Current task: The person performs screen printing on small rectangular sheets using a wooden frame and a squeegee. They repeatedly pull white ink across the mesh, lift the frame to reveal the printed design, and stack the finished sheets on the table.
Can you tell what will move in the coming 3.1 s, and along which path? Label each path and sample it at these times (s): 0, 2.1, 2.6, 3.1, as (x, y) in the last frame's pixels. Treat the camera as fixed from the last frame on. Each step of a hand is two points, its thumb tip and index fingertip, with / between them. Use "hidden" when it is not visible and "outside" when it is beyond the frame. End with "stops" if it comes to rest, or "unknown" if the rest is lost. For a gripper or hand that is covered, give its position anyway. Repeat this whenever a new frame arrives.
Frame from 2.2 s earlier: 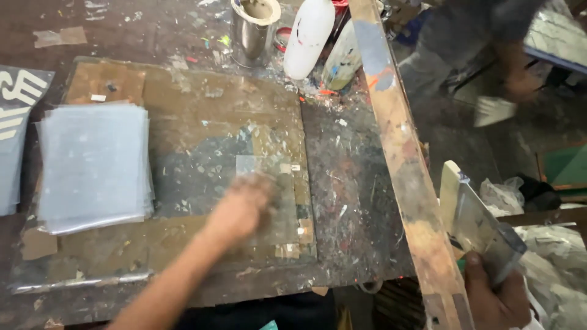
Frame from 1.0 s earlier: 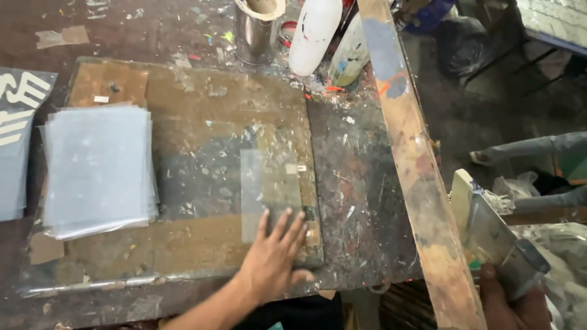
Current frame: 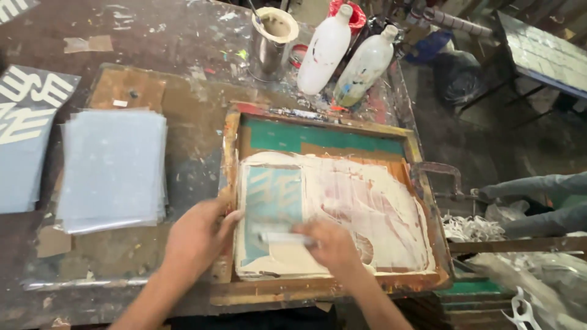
wooden screen printing frame: (330, 204) hidden hidden (383, 171)
squeegee: (283, 237) hidden hidden (440, 257)
clear plastic sheet: hidden (124, 178) (267, 168) (282, 203)
left hand: (243, 218)/(234, 199) (162, 228)/(138, 196) (308, 229)/(295, 191) (302, 270)/(296, 227)

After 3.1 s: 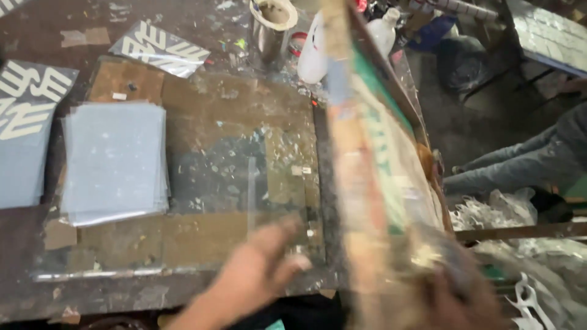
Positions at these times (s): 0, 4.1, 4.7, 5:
wooden screen printing frame: (381, 165) hidden hidden (312, 198)
squeegee: (440, 252) hidden hidden (400, 227)
clear plastic sheet: hidden (257, 172) (275, 205) (275, 205)
left hand: (299, 269)/(293, 225) (302, 235)/(286, 196) (302, 281)/(296, 236) (197, 219)/(194, 201)

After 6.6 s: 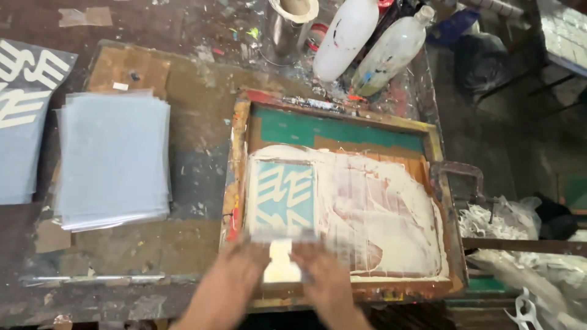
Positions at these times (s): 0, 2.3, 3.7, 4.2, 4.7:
wooden screen printing frame: (339, 200) hidden hidden hidden (403, 193)
squeegee: (283, 240) hidden hidden hidden (476, 271)
clear plastic sheet: hidden (291, 189) (286, 207) (284, 197) (292, 221)
left hand: (256, 281)/(265, 259) (267, 207)/(264, 190) (328, 300)/(318, 248) (315, 238)/(308, 204) (301, 273)/(298, 235)

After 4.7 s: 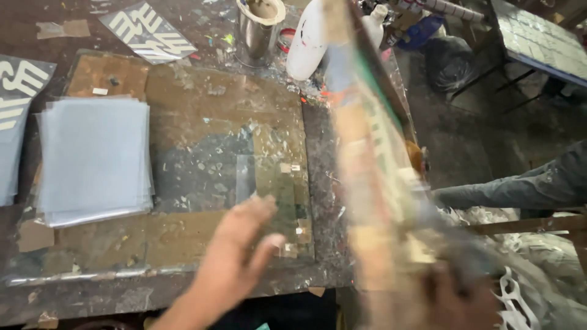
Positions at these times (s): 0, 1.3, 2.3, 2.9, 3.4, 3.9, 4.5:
wooden screen printing frame: (376, 165) (312, 186) hidden hidden hidden (365, 160) (315, 183)
squeegee: (445, 229) (260, 268) hidden hidden hidden (430, 222) (273, 224)
clear plastic sheet: (264, 197) hidden (249, 178) outside stops
clear plastic sheet: hidden hidden hidden (152, 169) (262, 159) outside outside
left hand: (277, 247)/(271, 211) (237, 292)/(231, 258) (209, 211)/(200, 213) (128, 226)/(129, 192) (299, 218)/(284, 178) (286, 261)/(276, 215) (220, 198)/(211, 193)
right hand: (420, 277)/(423, 257) (284, 294)/(272, 269) unknown

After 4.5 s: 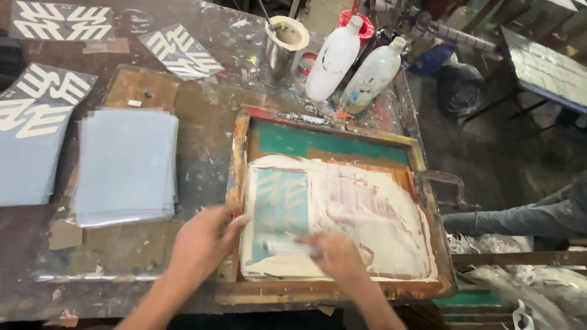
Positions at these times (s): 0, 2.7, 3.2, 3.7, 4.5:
wooden screen printing frame: (332, 209) hidden hidden (411, 183) (333, 213)
squeegee: (289, 247) hidden hidden (478, 246) (282, 188)
clear plastic sheet: hidden (146, 170) (273, 181) (246, 34) (246, 34)
left hand: (243, 218)/(234, 212) (178, 224)/(170, 196) (308, 242)/(298, 205) (319, 292)/(309, 247) (269, 204)/(266, 186)

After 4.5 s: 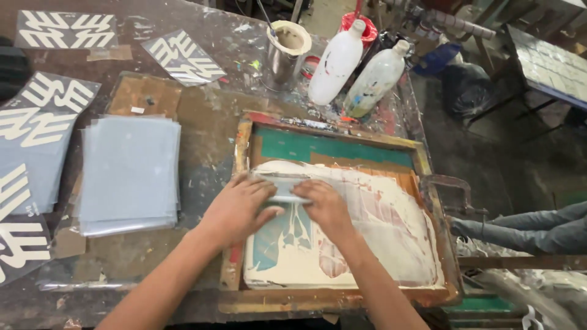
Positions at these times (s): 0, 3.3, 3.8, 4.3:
wooden screen printing frame: (338, 215) hidden (388, 190) (342, 216)
squeegee: (286, 191) hidden (455, 273) (296, 271)
clear plastic sheet: hidden (288, 171) (289, 216) hidden
left hand: (274, 207)/(270, 189) (324, 233)/(310, 193) (300, 273)/(297, 235) (241, 230)/(228, 216)

